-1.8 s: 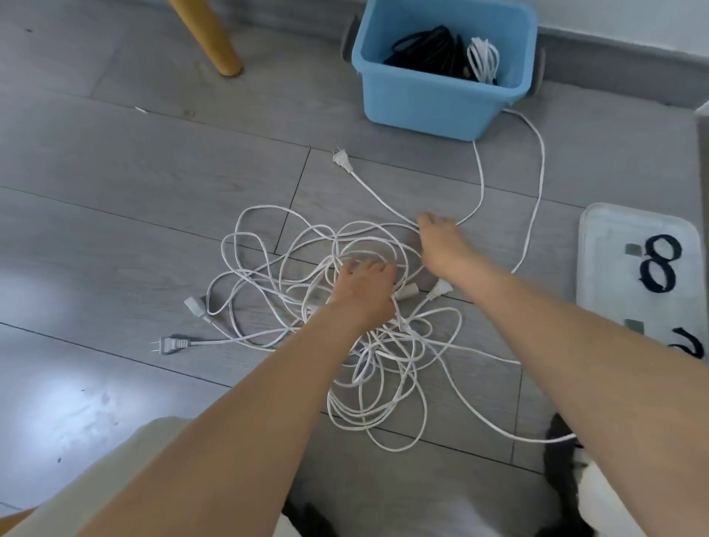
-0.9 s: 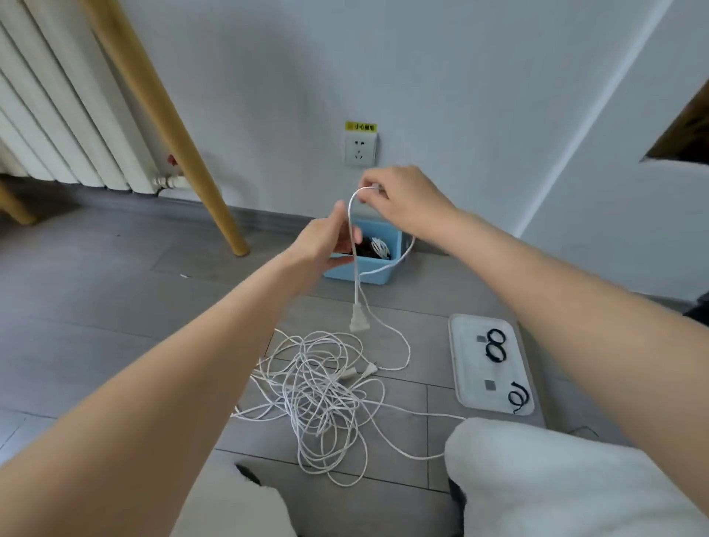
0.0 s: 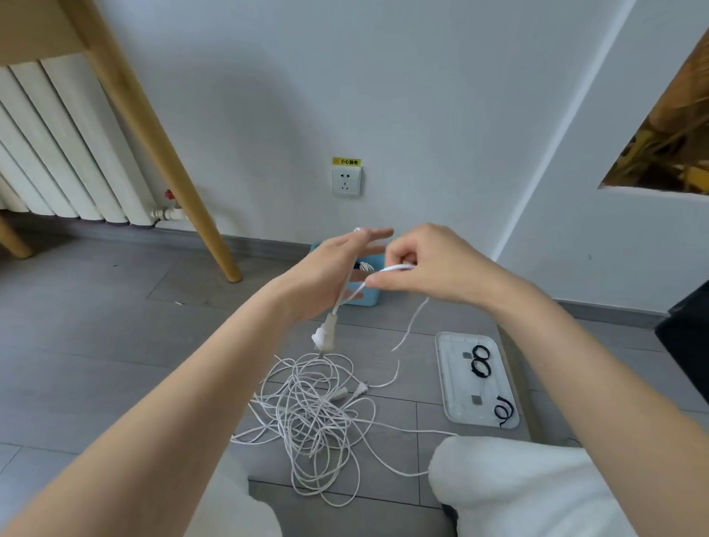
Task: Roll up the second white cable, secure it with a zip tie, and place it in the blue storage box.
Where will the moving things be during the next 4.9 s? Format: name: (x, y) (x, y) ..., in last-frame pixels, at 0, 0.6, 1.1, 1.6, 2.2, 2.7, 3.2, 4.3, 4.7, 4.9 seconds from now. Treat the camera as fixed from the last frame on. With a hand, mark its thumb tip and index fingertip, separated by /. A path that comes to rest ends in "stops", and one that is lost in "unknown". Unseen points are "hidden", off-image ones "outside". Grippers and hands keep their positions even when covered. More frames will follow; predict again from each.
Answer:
white power cable: (354, 279) (359, 297) (298, 253) (355, 282) (333, 268) (357, 257) (304, 232) (291, 226) (336, 237) (350, 263)
left hand: (368, 227)/(398, 231) (390, 252)/(436, 280) (294, 199)/(314, 192) (379, 240)/(423, 265) (347, 256)/(360, 265) (376, 214)/(425, 251) (309, 199)/(308, 184) (301, 194)/(303, 189) (357, 200)/(361, 190) (373, 235)/(372, 265)
right hand: (361, 282)/(398, 288) (365, 229)/(400, 259) (331, 296)/(352, 320) (368, 213)/(389, 244) (354, 293)/(385, 298) (378, 199)/(394, 230) (339, 298)/(370, 327) (364, 269)/(370, 286) (365, 189)/(383, 182) (390, 246)/(397, 241)

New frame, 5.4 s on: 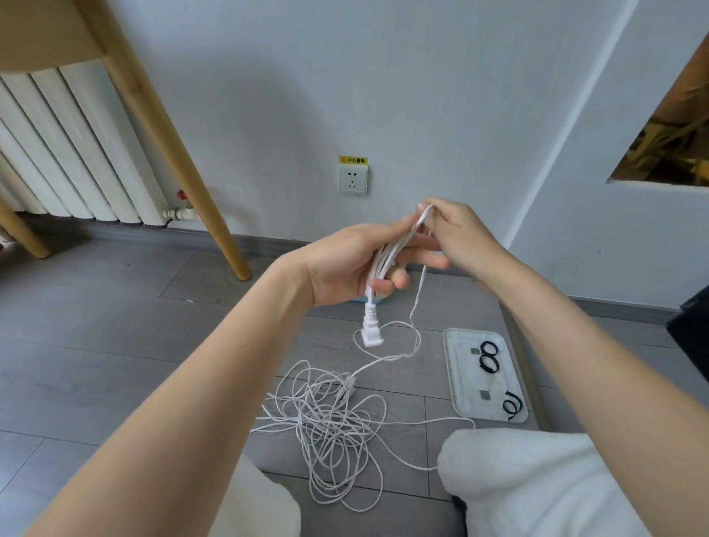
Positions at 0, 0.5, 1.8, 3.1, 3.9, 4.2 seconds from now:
white power cable: (388, 255) (359, 225) (372, 281) (369, 227) (363, 230) (322, 214)
left hand: (420, 215)/(443, 246) (367, 174)/(384, 179) (388, 219)/(403, 290) (331, 139)/(377, 186) (320, 142)/(353, 201) (279, 142)/(329, 163)
right hand: (420, 205)/(415, 228) (364, 270)/(388, 286) (407, 190)/(441, 215) (389, 245)/(414, 276) (376, 228)/(379, 246) (345, 262)/(369, 305)

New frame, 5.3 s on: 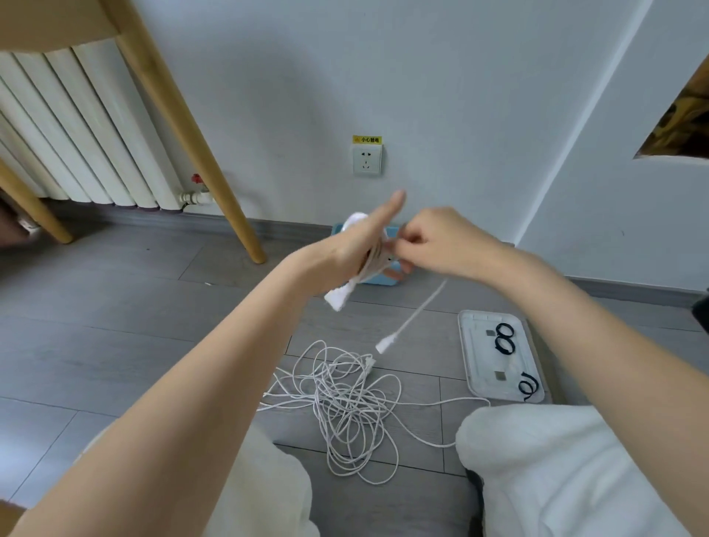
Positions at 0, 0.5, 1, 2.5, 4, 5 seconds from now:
white power cable: (368, 255) (391, 202) (403, 254) (407, 237) (442, 331) (453, 339)
black cable tie strap: (505, 344) (505, 344) (505, 344) (505, 344) (505, 344) (492, 360)
left hand: (405, 189)/(408, 258) (354, 116)/(421, 159) (430, 184)/(447, 267) (418, 186)/(397, 223) (442, 312)/(441, 322) (457, 318)/(455, 329)
right hand: (386, 240)/(409, 268) (411, 232)/(421, 276) (406, 254)/(415, 265) (411, 231)/(415, 244) (482, 341)/(487, 331) (500, 345)/(495, 340)

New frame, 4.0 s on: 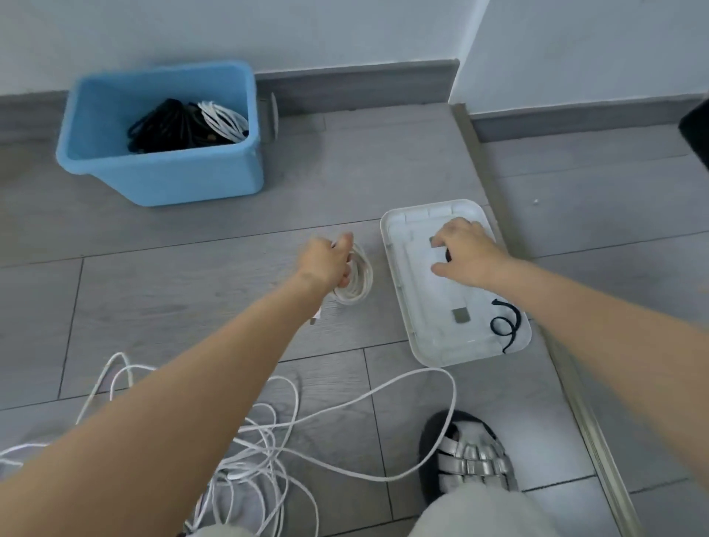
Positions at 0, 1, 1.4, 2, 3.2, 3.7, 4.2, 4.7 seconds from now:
white power cable: (352, 273) (376, 289) (392, 281) (369, 286) (397, 299) (320, 303) (314, 329) (307, 333)
black cable tie strap: (463, 238) (463, 238) (463, 236) (422, 259) (436, 255) stops
black cable tie strap: (449, 256) (447, 291) (449, 292) (449, 292) (435, 298) (346, 306) (325, 292) (323, 301)
left hand: (348, 233)/(346, 259) (376, 241)/(376, 270) (389, 237)/(391, 266) (367, 242)/(368, 270) (396, 252)/(398, 285) (313, 273)/(316, 287) (317, 283)/(311, 306) (320, 303)/(321, 313)
right hand: (428, 267)/(432, 242) (459, 267)/(448, 258) (463, 267)/(458, 261) (427, 263)/(417, 252) (444, 306)/(440, 309) (345, 302)/(343, 303) (312, 304)/(315, 273) (311, 317)/(323, 304)

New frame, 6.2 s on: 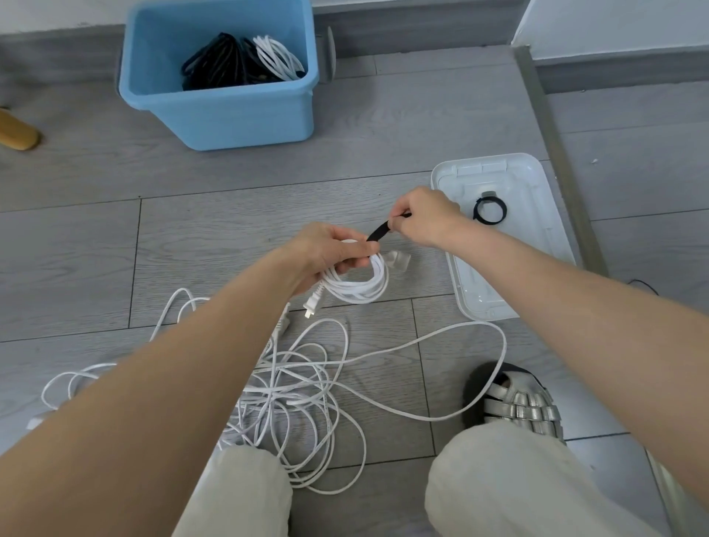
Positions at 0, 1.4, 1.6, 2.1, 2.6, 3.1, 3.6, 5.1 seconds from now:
white power cable: (356, 277) (414, 236) (424, 247) (466, 261) (464, 268) (422, 258) (346, 262) (349, 268)
black cable tie strap: (490, 209) (490, 209) (490, 209) (490, 209) (499, 212) (444, 206) (368, 246) (360, 239)
black cable tie strap: (382, 229) (431, 190) (499, 188) (455, 236) stops
curled black cable tie strap: (563, 276) (563, 276) (563, 276) (566, 296) (566, 281) stops
left hand: (378, 249)/(374, 249) (414, 197)/(409, 210) (429, 213)/(422, 228) (474, 230)/(469, 243) (479, 239)/(471, 248) (430, 228)/(421, 241) (351, 231)/(339, 239) (364, 233)/(358, 242)
right hand: (389, 219)/(383, 225) (440, 177)/(446, 174) (500, 182)/(509, 182) (558, 270)/(544, 273) (512, 250)/(492, 228) (454, 205)/(446, 183) (356, 247)/(349, 245) (335, 240)/(359, 222)

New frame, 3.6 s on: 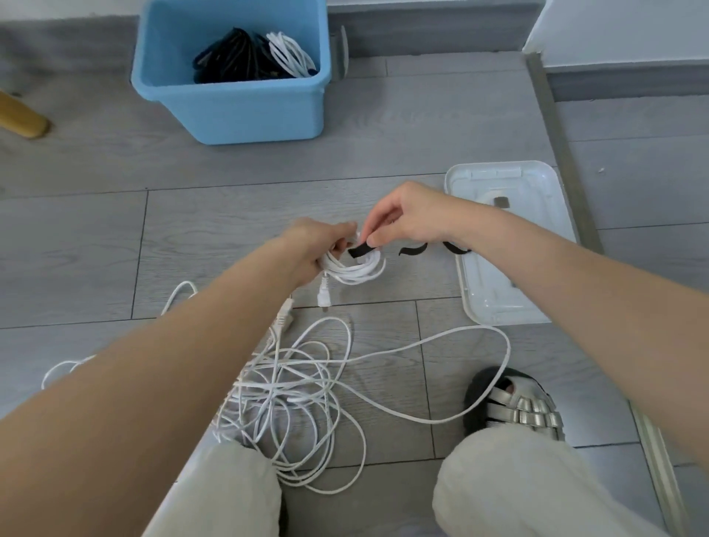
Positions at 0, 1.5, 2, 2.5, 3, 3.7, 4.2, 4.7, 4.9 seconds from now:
white power cable: (353, 261) (357, 267) (343, 265) (347, 273) (358, 245) (362, 231) (341, 234) (343, 240) (332, 233)
black cable tie strap: (377, 246) (368, 238) (367, 231) (372, 229) (374, 217) (370, 213) (346, 228) (350, 231) (338, 225)
left hand: (359, 230)/(347, 237) (373, 233)/(367, 241) (352, 234)/(354, 241) (354, 247)/(359, 250) (361, 233)/(368, 231) (358, 214)/(364, 209) (340, 215)/(340, 214) (341, 222)/(344, 221) (332, 216)/(336, 216)
right hand: (365, 246)/(358, 244) (343, 238)/(368, 222) (344, 256)/(359, 249) (358, 240)/(368, 233) (365, 218)/(373, 211) (362, 213)/(360, 217) (334, 216)/(333, 211) (346, 251)/(332, 229) (323, 225)/(333, 196)

